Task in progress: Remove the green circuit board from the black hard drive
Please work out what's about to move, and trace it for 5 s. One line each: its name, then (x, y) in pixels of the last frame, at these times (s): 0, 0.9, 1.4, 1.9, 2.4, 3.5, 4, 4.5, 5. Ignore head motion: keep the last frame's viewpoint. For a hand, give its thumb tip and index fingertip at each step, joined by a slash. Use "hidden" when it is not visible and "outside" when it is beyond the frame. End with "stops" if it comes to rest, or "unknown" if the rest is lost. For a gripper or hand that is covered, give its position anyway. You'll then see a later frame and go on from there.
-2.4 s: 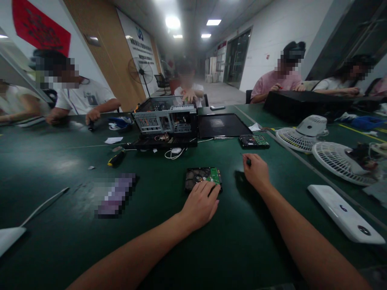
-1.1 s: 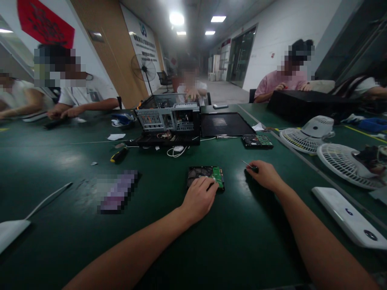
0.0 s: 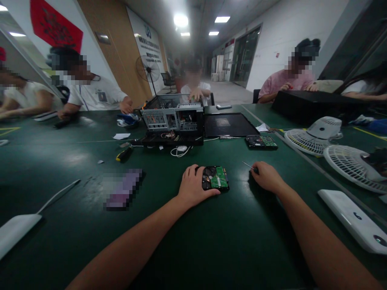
black hard drive with green circuit board: (210, 179) (221, 184) (221, 174) (222, 178) (226, 188) (230, 183) stops
dark green-handled screwdriver: (254, 169) (247, 170) (247, 170) (240, 171) (226, 180) (248, 161) (245, 163) (240, 164) (237, 165)
left hand: (218, 191)/(206, 167) (221, 200)/(211, 165) (216, 182)/(209, 170) (220, 194)/(218, 180) (223, 201)/(224, 186) (223, 199)/(224, 182) stops
right hand: (252, 170)/(252, 171) (238, 171)/(239, 173) (238, 173)/(239, 174) (232, 172)/(232, 173) (228, 180)/(222, 179) (244, 162)/(243, 155) (239, 165)/(247, 152) (235, 168)/(241, 154) (233, 169)/(239, 151)

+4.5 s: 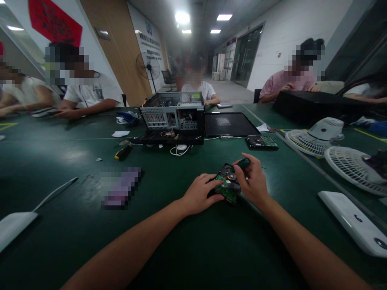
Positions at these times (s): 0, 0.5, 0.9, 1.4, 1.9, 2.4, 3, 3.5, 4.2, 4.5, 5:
left hand: (223, 198)/(224, 182) (223, 198)/(223, 181) (221, 192)/(220, 179) (221, 193)/(221, 179) (222, 192)/(221, 179) (222, 192)/(221, 179) (221, 192)/(220, 179) (222, 192)/(220, 178) (221, 192)/(217, 179) stops

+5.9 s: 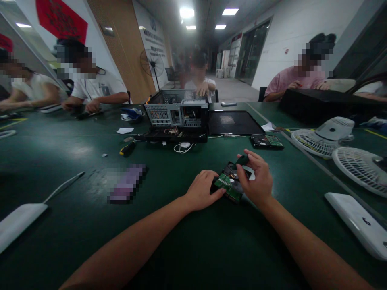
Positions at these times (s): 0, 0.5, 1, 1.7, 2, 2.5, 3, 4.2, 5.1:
left hand: (225, 190)/(221, 177) (225, 190)/(221, 177) (225, 191)/(221, 176) (207, 164)/(206, 172) (216, 171)/(211, 175) (216, 174)/(217, 177) (227, 198)/(227, 184) (220, 185)/(223, 176) (220, 185)/(223, 176)

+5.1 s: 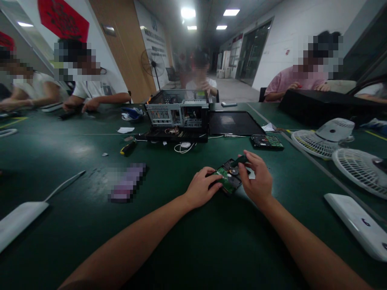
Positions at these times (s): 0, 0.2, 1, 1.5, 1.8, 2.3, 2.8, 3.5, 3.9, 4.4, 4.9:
right hand: (241, 166)/(245, 154) (240, 166)/(246, 155) (240, 165)/(244, 154) (249, 160)/(240, 155) (249, 159)/(241, 158) (251, 157)/(237, 156) (247, 159)/(237, 158) (251, 157)/(239, 157) (250, 160)/(238, 158) (248, 160)/(237, 158) (251, 157)/(237, 160)

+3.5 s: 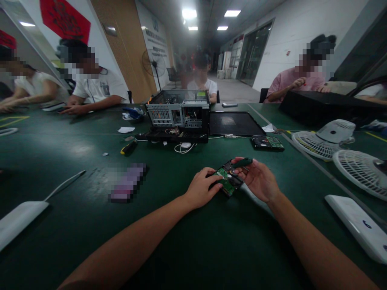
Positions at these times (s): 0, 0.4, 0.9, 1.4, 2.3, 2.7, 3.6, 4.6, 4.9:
left hand: (220, 185)/(223, 177) (220, 186)/(223, 177) (220, 185)/(223, 176) (220, 186)/(223, 177) (220, 186)/(223, 176) (220, 185)/(223, 176) (220, 185)/(223, 177) (221, 185)/(223, 176) (190, 165)/(183, 166)

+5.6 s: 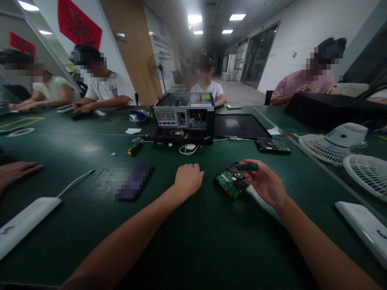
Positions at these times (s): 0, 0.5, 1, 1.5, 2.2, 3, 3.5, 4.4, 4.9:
dark green-handled screwdriver: (247, 168) (247, 165) (251, 165) (249, 166) (250, 165) (284, 166) (285, 170) stops
left hand: (204, 172)/(198, 171) (227, 194)/(223, 172) (241, 204)/(231, 177) (239, 202)/(231, 178) (238, 201)/(231, 179) (235, 201)/(230, 178) (233, 202)/(230, 179) (230, 200)/(230, 179) (225, 201)/(229, 179)
right hand: (257, 162)/(247, 160) (258, 162)/(249, 158) (262, 162)/(252, 159) (259, 163)/(250, 160) (260, 162)/(251, 159) (281, 168)/(283, 166) (282, 172)/(283, 171) stops

